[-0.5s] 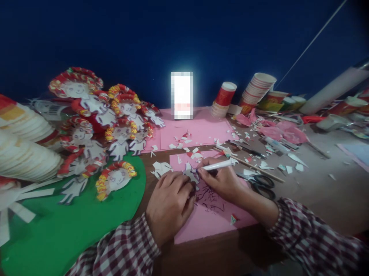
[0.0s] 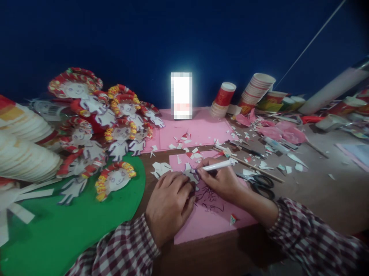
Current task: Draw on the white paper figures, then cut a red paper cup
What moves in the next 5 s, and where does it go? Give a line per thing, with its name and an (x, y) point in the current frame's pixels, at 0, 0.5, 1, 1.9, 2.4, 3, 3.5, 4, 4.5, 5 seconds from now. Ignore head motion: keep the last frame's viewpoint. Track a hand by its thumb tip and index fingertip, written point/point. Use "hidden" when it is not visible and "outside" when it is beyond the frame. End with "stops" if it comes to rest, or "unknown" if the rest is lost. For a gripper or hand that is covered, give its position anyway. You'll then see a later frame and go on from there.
white marker pen: (217, 165) (220, 162) (214, 160) (214, 159) (214, 159) (213, 160) (214, 159) (215, 161) (218, 157) (218, 161)
right hand: (201, 170)/(199, 172) (204, 162)/(201, 162) (200, 162)/(200, 164) (201, 163)/(201, 164) (201, 163)/(201, 164) (201, 164)/(202, 165) (202, 164)/(203, 165) (203, 164)/(205, 167) (206, 158)/(208, 161) (204, 161)/(205, 164)

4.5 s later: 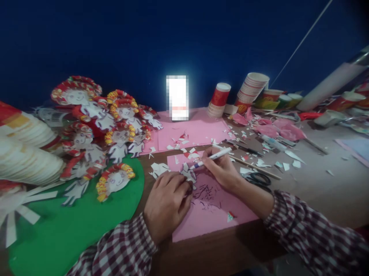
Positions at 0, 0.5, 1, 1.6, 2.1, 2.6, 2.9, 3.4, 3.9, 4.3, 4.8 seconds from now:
right hand: (202, 158)/(204, 161) (199, 161)/(201, 163) (198, 165)/(198, 165) (198, 161)/(198, 161) (194, 160)/(194, 162) (193, 162)/(194, 164) (194, 161)/(194, 164) (194, 163)/(194, 165) stops

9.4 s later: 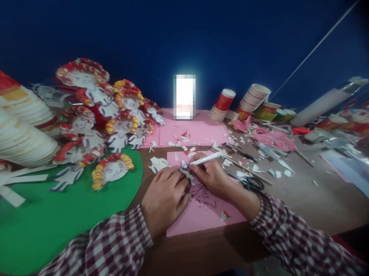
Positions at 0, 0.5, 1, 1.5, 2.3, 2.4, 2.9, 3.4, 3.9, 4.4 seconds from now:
white marker pen: (205, 159) (204, 160) (214, 153) (210, 160) (206, 148) (203, 147) (206, 154) (206, 157) (202, 158) hidden
left hand: (190, 192)/(191, 184) (190, 191)/(190, 183) (190, 192)/(191, 185) (187, 187)/(189, 180) (158, 169)/(162, 162) (155, 174)/(158, 167) (167, 203)/(169, 199) (157, 190)/(157, 186) (171, 181)/(172, 174) (157, 190)/(159, 188)
right hand: (192, 165)/(190, 167) (192, 165)/(191, 168) (198, 157)/(196, 157) (203, 156)/(198, 147) (210, 156)/(199, 143) (207, 159)/(198, 143) (206, 158)/(203, 146) (208, 161)/(203, 150) (208, 160)/(204, 154) (208, 158)/(204, 152)

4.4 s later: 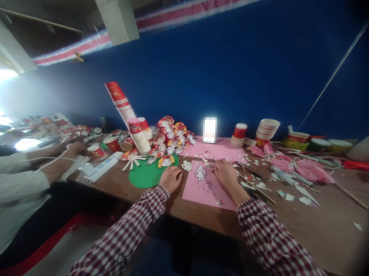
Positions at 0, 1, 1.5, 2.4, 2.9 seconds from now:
right hand: (216, 165)/(215, 163) (209, 170)/(206, 170) (208, 171)/(205, 171) (205, 174)/(203, 173) (204, 174)/(202, 173)

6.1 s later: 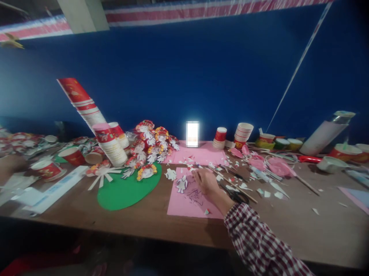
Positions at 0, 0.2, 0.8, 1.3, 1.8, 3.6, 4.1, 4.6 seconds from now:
white marker pen: (199, 176) (198, 175) (195, 176) (194, 179) (193, 180) (194, 174) (205, 171) (205, 171)
white paper doll body cutout: (182, 183) (182, 183) (182, 184) (184, 185) (183, 185) (144, 179) stops
right hand: (194, 171)/(195, 178) (194, 172)/(196, 179) (192, 177)/(191, 178) (190, 181)/(190, 183) (190, 179)/(192, 184) (192, 176)/(189, 175) (225, 188)/(222, 184) (211, 203)/(207, 200)

